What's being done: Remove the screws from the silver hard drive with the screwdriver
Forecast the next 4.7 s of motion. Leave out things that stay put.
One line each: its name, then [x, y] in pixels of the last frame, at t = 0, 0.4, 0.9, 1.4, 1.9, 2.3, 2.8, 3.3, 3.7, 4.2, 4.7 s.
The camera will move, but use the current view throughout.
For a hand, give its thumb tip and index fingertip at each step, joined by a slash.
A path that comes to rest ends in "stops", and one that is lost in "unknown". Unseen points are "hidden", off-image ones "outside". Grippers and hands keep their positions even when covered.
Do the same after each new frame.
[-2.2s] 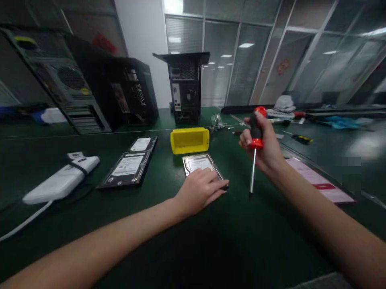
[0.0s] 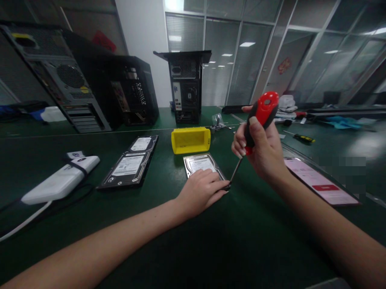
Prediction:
right hand: [250, 119]/[243, 109] [248, 121]/[243, 107] [246, 123]/[240, 110] [247, 123]/[241, 111] [245, 123]/[240, 106] [244, 125]/[236, 112] [246, 125]/[236, 111] [246, 125]/[233, 111] [248, 124]/[235, 109] stops

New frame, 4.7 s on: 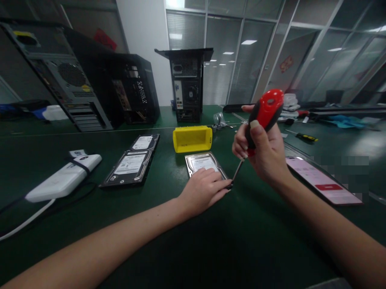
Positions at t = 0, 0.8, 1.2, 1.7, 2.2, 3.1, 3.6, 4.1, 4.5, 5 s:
right hand: [252, 121]/[241, 109] [250, 124]/[242, 110] [250, 125]/[243, 107] [250, 123]/[244, 107] [250, 120]/[242, 113] [262, 112]/[247, 115] [255, 115]/[252, 121] [274, 108]/[245, 115] [260, 111]/[253, 121] [262, 112]/[246, 115]

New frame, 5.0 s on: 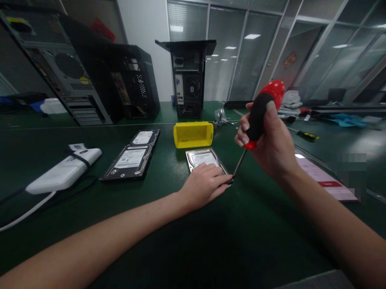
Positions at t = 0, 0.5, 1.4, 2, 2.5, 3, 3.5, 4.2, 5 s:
red and black screwdriver: [255, 132] [261, 133] stops
right hand: [268, 104]/[250, 108] [264, 103]/[256, 105] [280, 95]/[260, 104] [275, 98]/[259, 104] [278, 97]/[259, 104] [278, 98]/[259, 103] [278, 100]/[258, 104] [276, 105]/[256, 103] [276, 109]/[257, 111]

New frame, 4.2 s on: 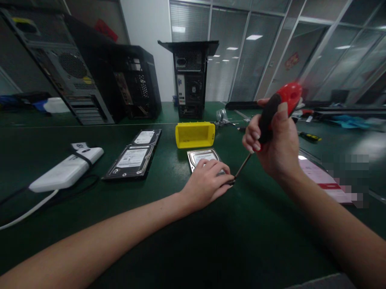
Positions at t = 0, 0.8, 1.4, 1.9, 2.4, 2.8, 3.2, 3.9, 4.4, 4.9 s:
right hand: [280, 106]/[259, 104] [281, 110]/[262, 111] [281, 109]/[260, 108] [276, 111]/[260, 106] [280, 109]/[262, 105] [274, 110]/[259, 105] [277, 108]/[259, 104] [279, 111]/[262, 106] [278, 114]/[261, 110] [277, 114]/[260, 111]

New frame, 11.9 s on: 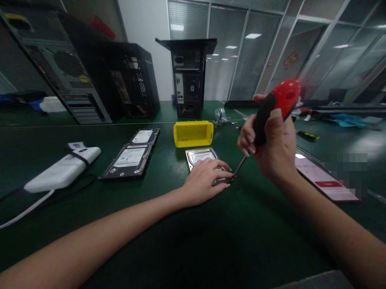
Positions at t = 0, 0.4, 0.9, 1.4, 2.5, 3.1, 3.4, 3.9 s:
red and black screwdriver: [261, 134] [259, 133] [256, 133] [258, 133] [258, 134] [256, 134] [255, 134] [252, 133]
right hand: [271, 115]/[260, 99] [271, 113]/[255, 101] [266, 111]/[250, 107] [285, 98]/[253, 99] [279, 106]/[258, 102] [268, 110]/[261, 113] [266, 111]/[255, 106] [254, 115]/[257, 106]

